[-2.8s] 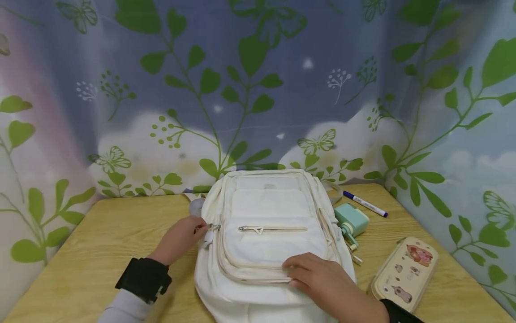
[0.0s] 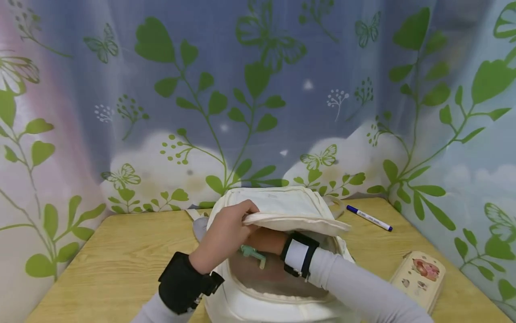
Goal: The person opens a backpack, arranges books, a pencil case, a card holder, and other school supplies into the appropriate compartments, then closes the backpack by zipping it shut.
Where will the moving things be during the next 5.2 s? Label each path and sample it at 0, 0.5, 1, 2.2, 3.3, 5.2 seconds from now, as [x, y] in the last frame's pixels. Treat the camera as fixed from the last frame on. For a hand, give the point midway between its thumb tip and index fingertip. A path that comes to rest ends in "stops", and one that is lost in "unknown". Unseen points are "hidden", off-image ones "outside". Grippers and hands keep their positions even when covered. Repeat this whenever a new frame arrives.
cream cartoon pencil case: [418, 281] [418, 281] [410, 281] [359, 284] hidden hidden
left hand: [261, 220] [260, 217] [261, 214] [262, 219] [264, 269] [264, 307]

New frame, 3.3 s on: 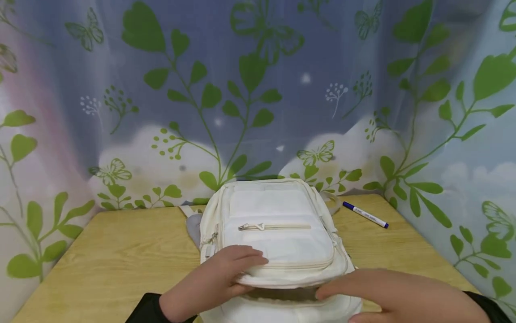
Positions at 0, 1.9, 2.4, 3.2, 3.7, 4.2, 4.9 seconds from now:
left hand: [260, 269] [259, 308] [269, 318] [269, 295] [266, 298] [265, 305] [266, 298]
right hand: [330, 296] [261, 232] [272, 258] outside [360, 279] [334, 220] [331, 222]

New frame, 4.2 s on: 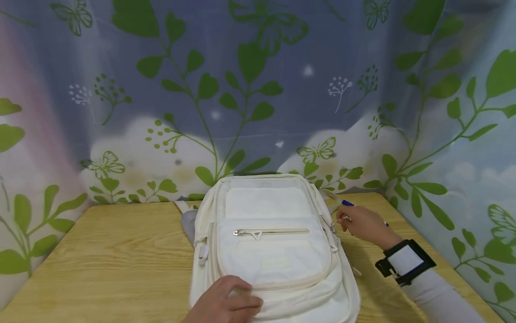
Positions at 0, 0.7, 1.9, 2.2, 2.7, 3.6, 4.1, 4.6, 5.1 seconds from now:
left hand: [261, 309] [261, 301] [273, 275] [277, 271] [276, 271] [277, 296] [274, 303] [254, 298] [207, 270]
right hand: [334, 220] [330, 222] [335, 237] [339, 246] [315, 292] [289, 284] [287, 279] [287, 274] [288, 273]

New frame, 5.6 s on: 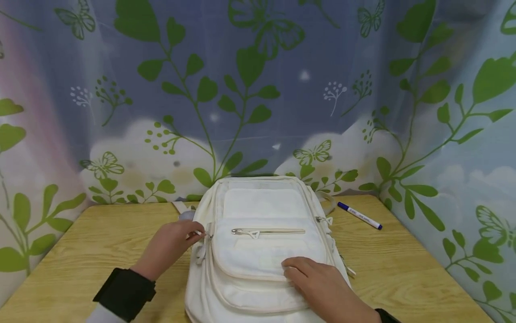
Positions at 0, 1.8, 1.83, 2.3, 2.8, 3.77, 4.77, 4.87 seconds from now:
white marker with blue cap: [360, 215] hidden hidden [356, 216] [332, 206] hidden hidden hidden
left hand: [207, 235] [250, 228] [250, 228] [248, 232] [244, 217] [245, 256] [215, 235] [213, 241]

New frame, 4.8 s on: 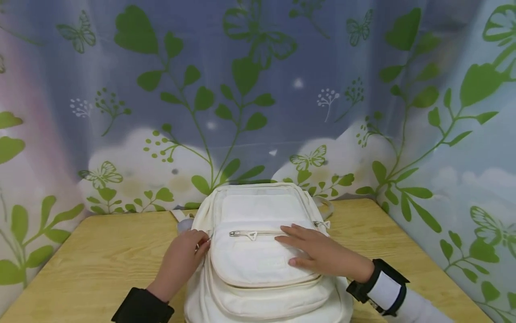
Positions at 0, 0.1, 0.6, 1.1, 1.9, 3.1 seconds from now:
left hand: [213, 241] [211, 246] [233, 289] [266, 294] [257, 280] unknown
right hand: [284, 245] [283, 245] [281, 244] [270, 268] [274, 299] unknown

